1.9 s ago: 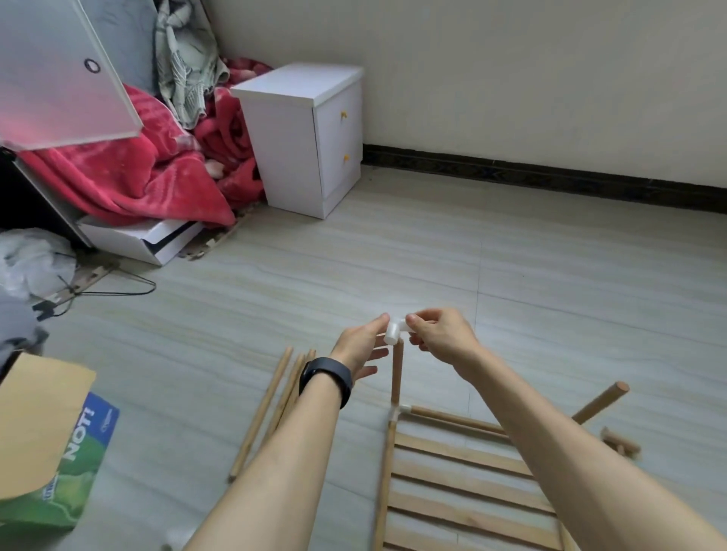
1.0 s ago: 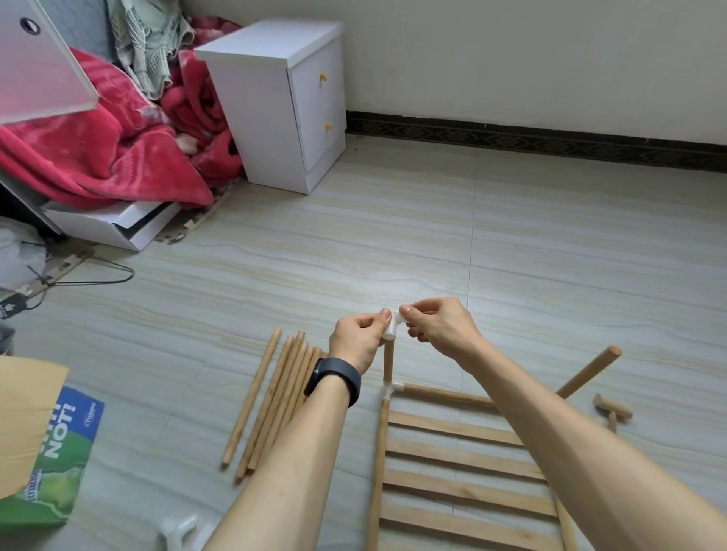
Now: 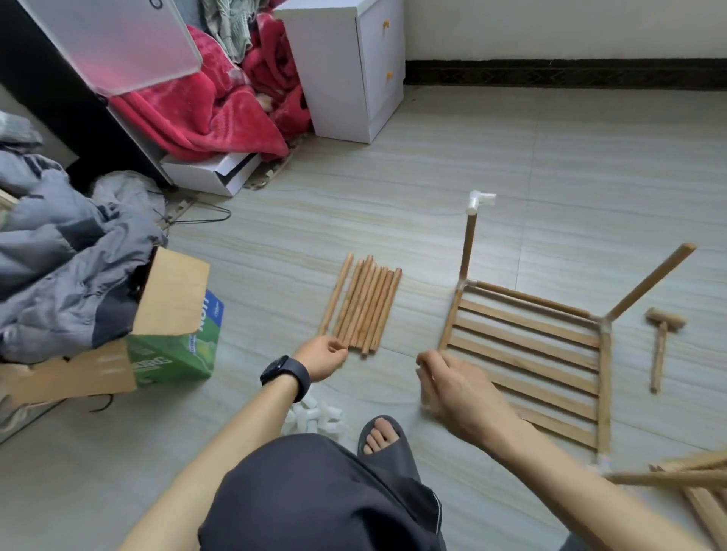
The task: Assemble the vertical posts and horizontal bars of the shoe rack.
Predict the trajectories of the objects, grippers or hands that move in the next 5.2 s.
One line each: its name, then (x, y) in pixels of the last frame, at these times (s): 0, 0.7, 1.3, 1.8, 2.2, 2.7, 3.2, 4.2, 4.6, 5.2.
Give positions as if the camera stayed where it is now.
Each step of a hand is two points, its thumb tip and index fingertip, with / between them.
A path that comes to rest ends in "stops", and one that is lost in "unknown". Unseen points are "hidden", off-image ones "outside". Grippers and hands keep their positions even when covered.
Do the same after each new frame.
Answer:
slatted wooden rack frame with posts: (528, 364) (528, 364) (528, 364) (528, 364) (528, 364) (528, 364) (528, 364) (528, 364) (528, 364) (518, 324)
white plastic corner connector: hidden (343, 374) (519, 216) (661, 257) (686, 255) (710, 228) (722, 228) (702, 242) (650, 189) (650, 189)
left hand: (348, 352)/(345, 352) (337, 368)/(334, 380) (504, 192)/(500, 235) (666, 220)/(655, 266) (682, 244)/(669, 251) (715, 223)/(694, 234) (670, 270)/(659, 253) (624, 292)/(623, 287) (480, 361)/(463, 350) (443, 327)/(440, 331)
right hand: (416, 367)/(417, 362) (411, 366)/(417, 370) (546, 230)/(547, 173) (689, 259)/(676, 253) (700, 257)/(705, 241) (721, 218)/(691, 239) (724, 223)/(719, 226) (717, 227)/(714, 233) (638, 407)/(654, 422) (671, 383)/(669, 397)

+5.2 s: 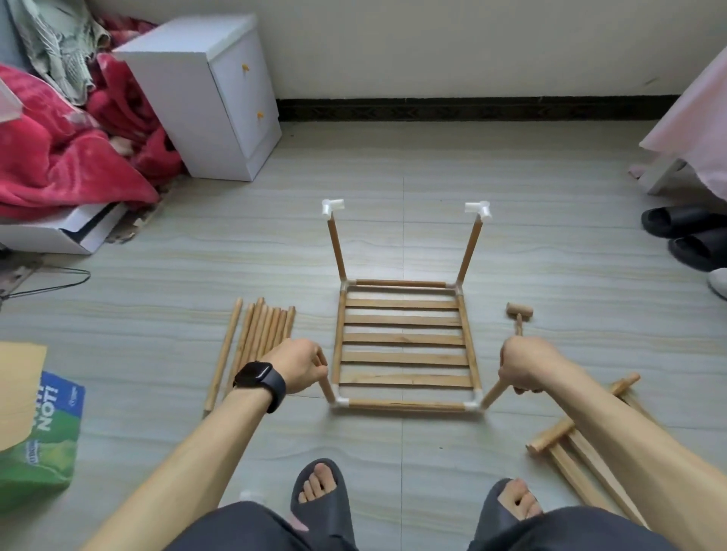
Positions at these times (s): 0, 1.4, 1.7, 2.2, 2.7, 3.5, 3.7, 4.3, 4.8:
white plastic corner connector: hidden (250, 359) (258, 262) (301, 319) (299, 343) (308, 345) (306, 347) (303, 348) hidden
left hand: (325, 365)/(323, 369) (246, 350)/(236, 334) (250, 253)/(237, 227) (298, 308)/(298, 298) (296, 332)/(306, 343) (312, 350)/(316, 350) (310, 352)/(314, 350) (275, 358)/(280, 363) (195, 486)/(190, 469)
right hand: (516, 371)/(516, 385) (323, 334)/(324, 344) (281, 254)/(274, 277) (315, 307)/(310, 318) (313, 339)/(315, 348) (318, 347)/(319, 355) (316, 349)/(315, 355) (313, 349)/(322, 349) (285, 361)/(292, 352)

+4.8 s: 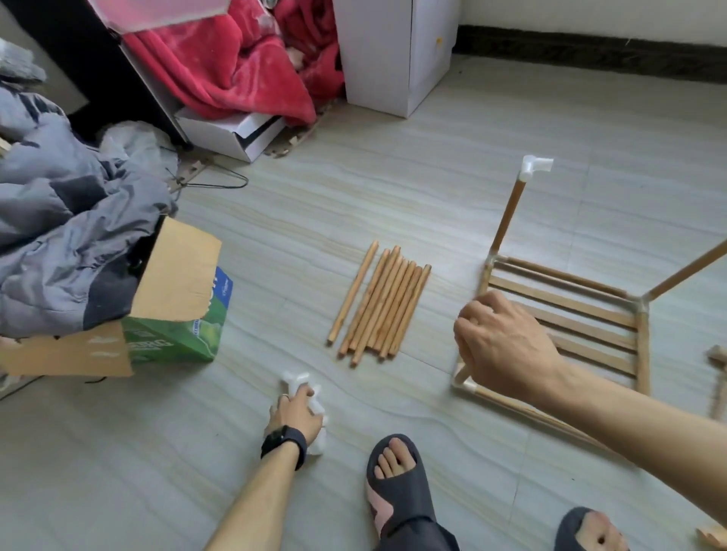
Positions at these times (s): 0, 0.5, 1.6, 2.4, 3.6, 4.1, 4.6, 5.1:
white plastic corner connector: hidden hidden hidden (521, 349) (521, 349) (521, 349) (512, 335) (517, 340)
white plastic corner connector: hidden (318, 414) outside outside outside outside outside outside
left hand: (316, 411)/(312, 393) (314, 410)/(320, 406) outside outside outside (527, 296)/(514, 292) (500, 312)/(492, 352) (491, 309)/(508, 356)
right hand: (455, 338)/(459, 329) (460, 341)/(473, 348) outside outside outside outside outside outside

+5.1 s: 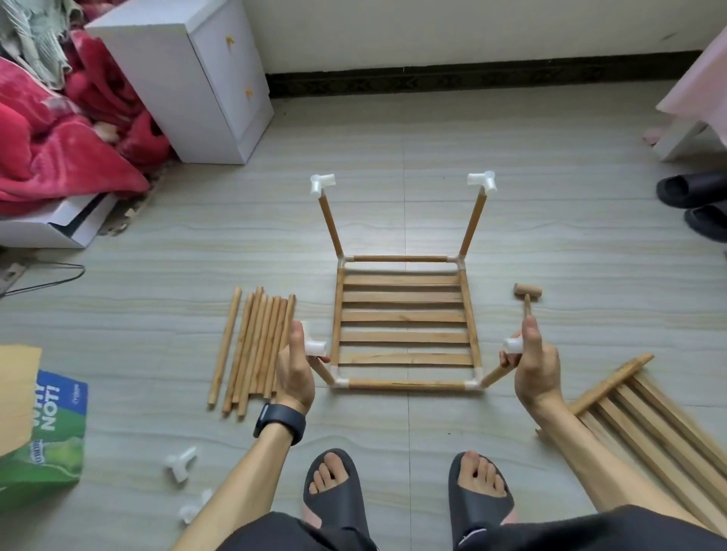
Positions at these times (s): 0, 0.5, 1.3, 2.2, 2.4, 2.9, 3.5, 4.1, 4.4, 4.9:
white plastic corner connector: (310, 343) (309, 346) (327, 346) hidden hidden (308, 343) (326, 339) (322, 343) (315, 351) (317, 345)
white plastic corner connector: (516, 343) (519, 344) (545, 323) hidden hidden (536, 324) stops
wooden rod: (225, 348) (225, 348) (225, 348) (225, 340) (223, 332) (381, 294) (450, 351) (442, 345) (427, 339) (430, 340)
left hand: (294, 323)/(333, 355) (294, 335)/(324, 356) (318, 318)/(345, 331) (217, 399)/(204, 397) (207, 376)/(205, 383) (270, 314)/(275, 295) (323, 307)/(324, 325) (317, 310)/(319, 330) (305, 318)/(308, 338) (322, 306)/(324, 315)
right hand: (526, 316)/(502, 357) (528, 324)/(505, 357) (531, 319)/(550, 314) (291, 336)/(291, 334) (291, 338)/(295, 333) (397, 270)/(390, 291) (464, 343)/(452, 354) (445, 337)/(432, 350) (423, 330)/(412, 343) (515, 343)/(500, 369)

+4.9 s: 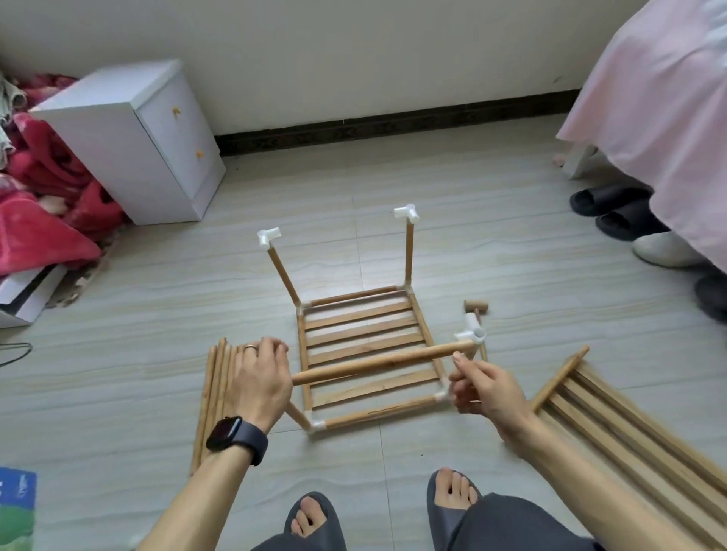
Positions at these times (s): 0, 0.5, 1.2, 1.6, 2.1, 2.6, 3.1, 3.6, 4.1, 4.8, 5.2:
slatted wooden rack frame with posts: (366, 347) (371, 338) (371, 338) (371, 338) (371, 338) (362, 339) (357, 334) (360, 340) (360, 328) (360, 339) (368, 332)
white plastic corner connector: (268, 236) (268, 236) (268, 236) (268, 236) (268, 236) (268, 236) (268, 236) (268, 236) (253, 325) (387, 380) (422, 352)
white plastic corner connector: (277, 382) (276, 375) (276, 375) (276, 375) (276, 375) (282, 371) (304, 369) (410, 202) stops
white plastic corner connector: (473, 332) (475, 323) (475, 333) (464, 332) (467, 337) (468, 345) (365, 283) (277, 229) stops
wooden rod: (384, 361) (373, 364) (366, 363) (362, 365) (378, 358) (375, 358) (381, 338) (421, 328) (441, 259) (344, 214) (344, 214)
left hand: (280, 344)/(283, 353) (466, 346)/(459, 326) (458, 339)/(460, 326) (462, 344)/(448, 350) (275, 329)/(266, 327) (268, 347)/(281, 340) (283, 339)/(294, 337) (282, 315)/(270, 299) (250, 321)/(260, 316) (375, 377)/(365, 376) (283, 312)/(269, 283)
right hand: (455, 351)/(448, 378) (461, 320)/(449, 341) (473, 317)/(455, 338) (464, 318)/(447, 349) (454, 324)/(451, 320) (458, 339)/(452, 329) (447, 279)/(462, 283) (380, 346)/(397, 351) (428, 278)/(447, 271) (435, 267)/(446, 255) (403, 363)/(396, 345)

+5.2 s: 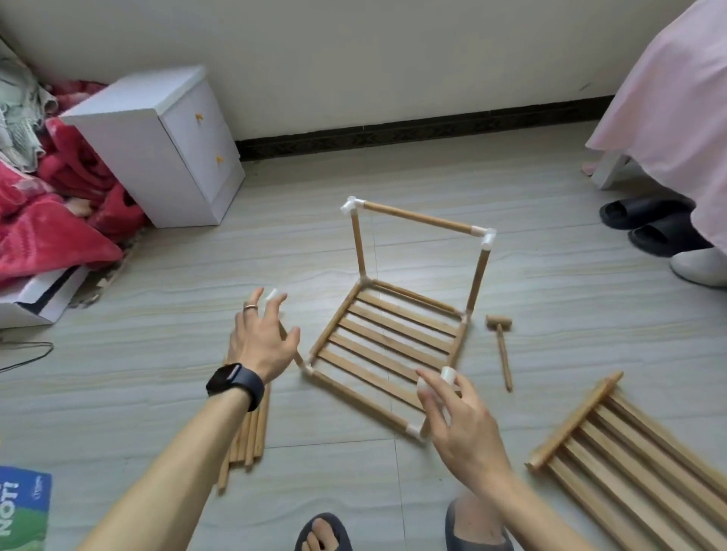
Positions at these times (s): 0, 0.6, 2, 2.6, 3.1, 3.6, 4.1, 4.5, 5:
white plastic corner connector: (443, 378) (504, 340) hidden (501, 348) stops
white plastic corner connector: (270, 298) (291, 365) hidden hidden (293, 391) (300, 385) (299, 390) (299, 391) (297, 401)
wooden rod: (215, 410) (215, 410) (215, 410) (205, 407) (292, 329) (414, 374) (411, 389) (406, 382) (395, 370)
left hand: (297, 328)/(283, 297) (302, 363)/(291, 369) (220, 457)/(206, 453) (208, 454)/(202, 463) (239, 374)/(241, 359) (295, 351)/(303, 365) (286, 356)/(288, 384) (287, 361)/(296, 386) (278, 366)/(293, 393)
right hand: (423, 391)/(415, 369) (492, 337)/(495, 326) (260, 403)/(264, 374) (277, 401)/(276, 392) (294, 325)/(310, 330) (439, 356)/(424, 365) (432, 377)/(421, 381) (423, 365)/(415, 375) (403, 348)/(390, 362)

